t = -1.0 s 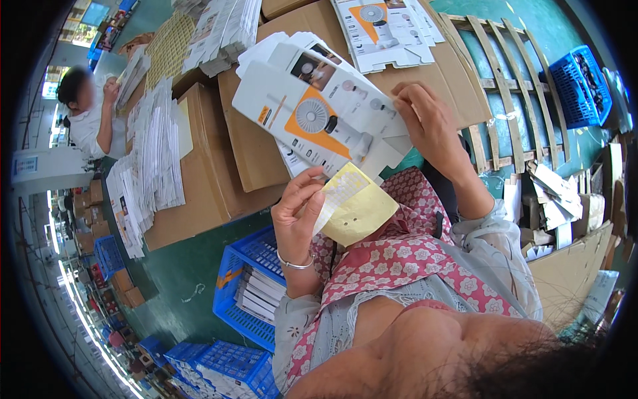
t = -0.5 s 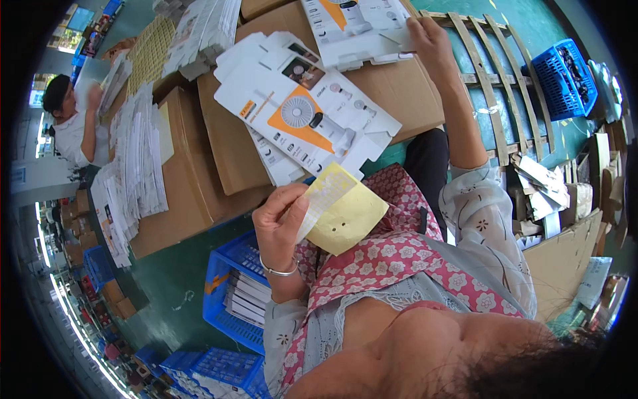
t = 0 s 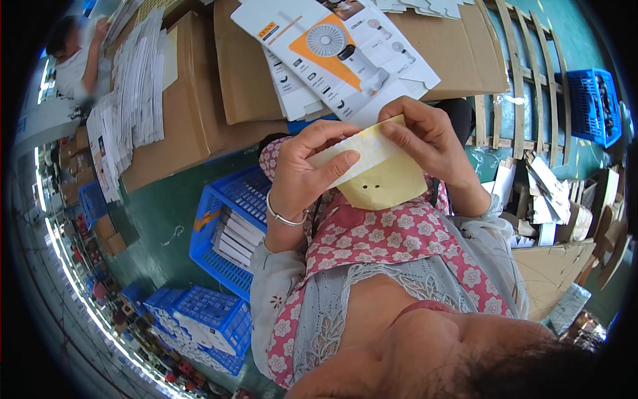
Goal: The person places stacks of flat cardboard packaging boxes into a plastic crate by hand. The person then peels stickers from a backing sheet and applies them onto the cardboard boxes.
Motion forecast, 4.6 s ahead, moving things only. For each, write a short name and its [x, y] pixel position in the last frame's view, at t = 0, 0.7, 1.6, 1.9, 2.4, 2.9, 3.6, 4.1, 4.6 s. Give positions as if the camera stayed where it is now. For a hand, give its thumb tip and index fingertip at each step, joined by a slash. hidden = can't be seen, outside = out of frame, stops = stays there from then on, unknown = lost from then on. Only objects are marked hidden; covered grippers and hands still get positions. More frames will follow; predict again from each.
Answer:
yellow sticker backing sheet: [374, 166] [359, 155] [352, 164] [359, 163] [407, 164] [387, 144] stops
flat printed fan box: [337, 54] [337, 54] [337, 54] [337, 54] [334, 56] [325, 62] [331, 63] stops
left hand: [353, 149]/[350, 139] [343, 136]/[343, 123] [346, 138]/[346, 127] [348, 137]/[348, 128] [380, 173]/[383, 163] [371, 156]/[369, 152] stops
right hand: [385, 129]/[384, 128] [362, 134]/[364, 119] [364, 140]/[357, 125] [375, 128]/[378, 118] [417, 73]/[415, 74] [389, 83]/[388, 80] [388, 98]/[387, 96] stops

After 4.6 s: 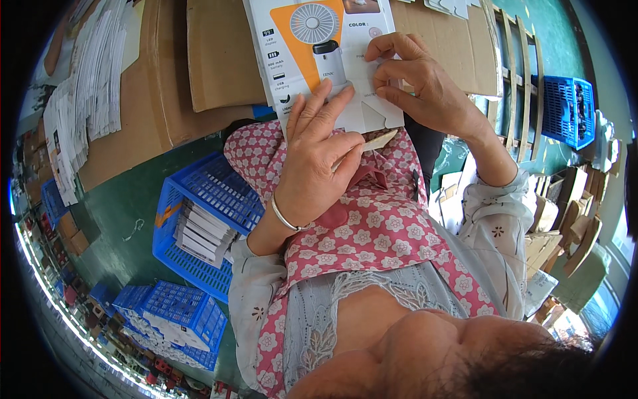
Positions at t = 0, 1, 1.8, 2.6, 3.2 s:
yellow sticker backing sheet: [377, 142] [376, 144] [367, 149] [360, 171] [359, 165]
flat printed fan box: [322, 44] [324, 46] [314, 42] outside outside
right hand: [382, 90]/[385, 89] [378, 91]/[381, 79] [386, 107]/[397, 122] outside/[447, 3] outside

